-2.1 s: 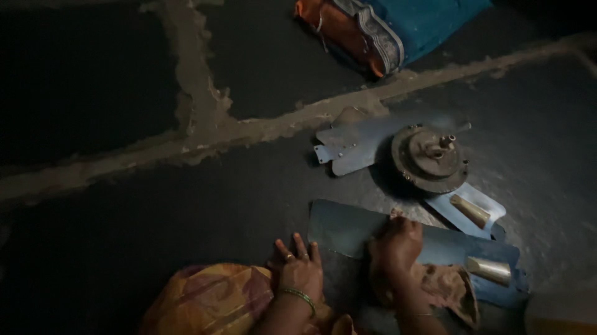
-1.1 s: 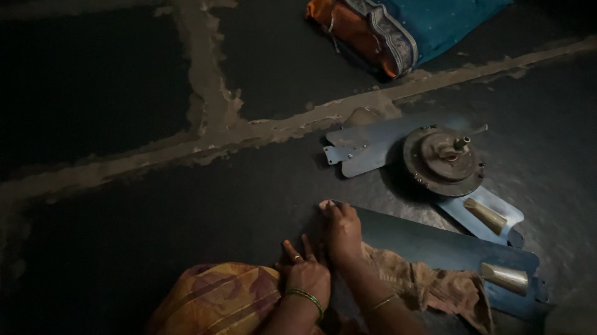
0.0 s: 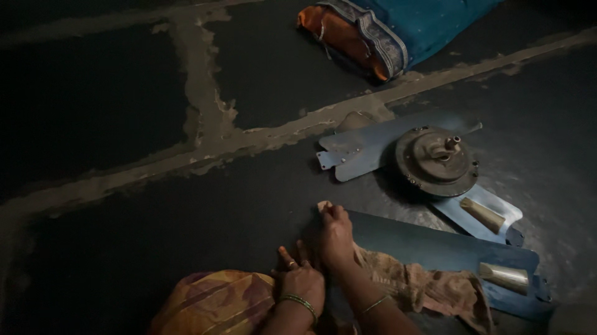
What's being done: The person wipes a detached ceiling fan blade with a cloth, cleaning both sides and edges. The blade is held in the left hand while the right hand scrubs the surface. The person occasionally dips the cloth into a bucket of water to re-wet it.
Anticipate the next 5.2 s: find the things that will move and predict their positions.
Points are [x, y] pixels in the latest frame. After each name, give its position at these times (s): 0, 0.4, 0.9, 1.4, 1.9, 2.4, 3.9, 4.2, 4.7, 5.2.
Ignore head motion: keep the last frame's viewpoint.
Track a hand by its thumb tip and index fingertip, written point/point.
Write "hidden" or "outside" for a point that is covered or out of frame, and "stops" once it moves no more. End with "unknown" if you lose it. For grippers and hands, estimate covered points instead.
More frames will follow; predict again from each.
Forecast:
brown cleaning cloth: [418, 284] [427, 290] [423, 285] [422, 285] [427, 285] [429, 287] [427, 285] [426, 288] [428, 284] [460, 300]
left hand: [315, 290]/[308, 268] [318, 296]/[316, 252] [318, 287]/[313, 267] [322, 288]/[316, 268] [323, 285]/[318, 254] [323, 287]/[316, 269] [321, 287]/[312, 254] [322, 281]/[313, 247] [319, 284]/[313, 244] [321, 291]/[314, 238]
right hand: [327, 218]/[326, 206] [352, 227]/[355, 209] [333, 220]/[333, 211] [334, 227]/[335, 204] [337, 226]/[330, 216] [333, 239]/[328, 236] [337, 236]/[330, 240] [339, 229]/[333, 222] [336, 255]/[333, 247] [396, 274]/[389, 265]

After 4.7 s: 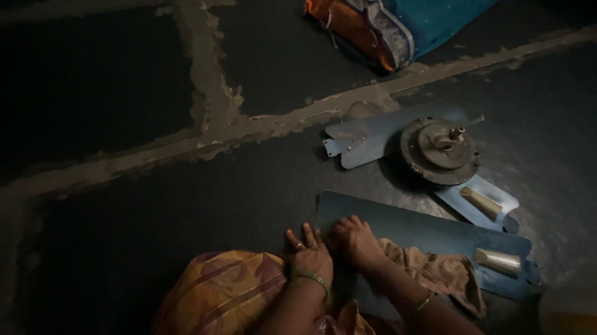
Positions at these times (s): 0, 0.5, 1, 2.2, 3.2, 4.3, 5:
brown cleaning cloth: [426, 269] [455, 285] [431, 284] [450, 283] [450, 283] [396, 236] [388, 232]
left hand: [320, 269]/[314, 231] [322, 276]/[316, 225] [306, 260]/[320, 224] [311, 263]/[317, 227] [309, 262]/[317, 225] [320, 282]/[314, 229] [314, 279]/[310, 228]
right hand: [336, 242]/[334, 234] [393, 260]/[387, 252] [353, 243]/[347, 235] [341, 252]/[335, 215] [348, 253]/[341, 228] [385, 257]/[385, 228] [378, 258]/[363, 228]

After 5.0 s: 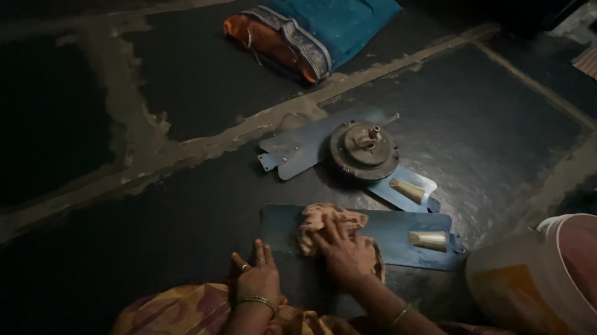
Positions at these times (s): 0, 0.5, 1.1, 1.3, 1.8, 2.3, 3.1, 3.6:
brown cleaning cloth: [338, 233] [413, 237] [594, 246] [557, 256] hidden hidden hidden hidden
left hand: [274, 295]/[264, 244] [277, 289]/[264, 239] [303, 262]/[289, 229] [319, 270]/[310, 243] outside outside [351, 332]/[359, 324] [347, 297]/[353, 296]
right hand: [332, 259]/[315, 234] [421, 214]/[420, 208] outside outside outside [529, 249]/[526, 244] unknown

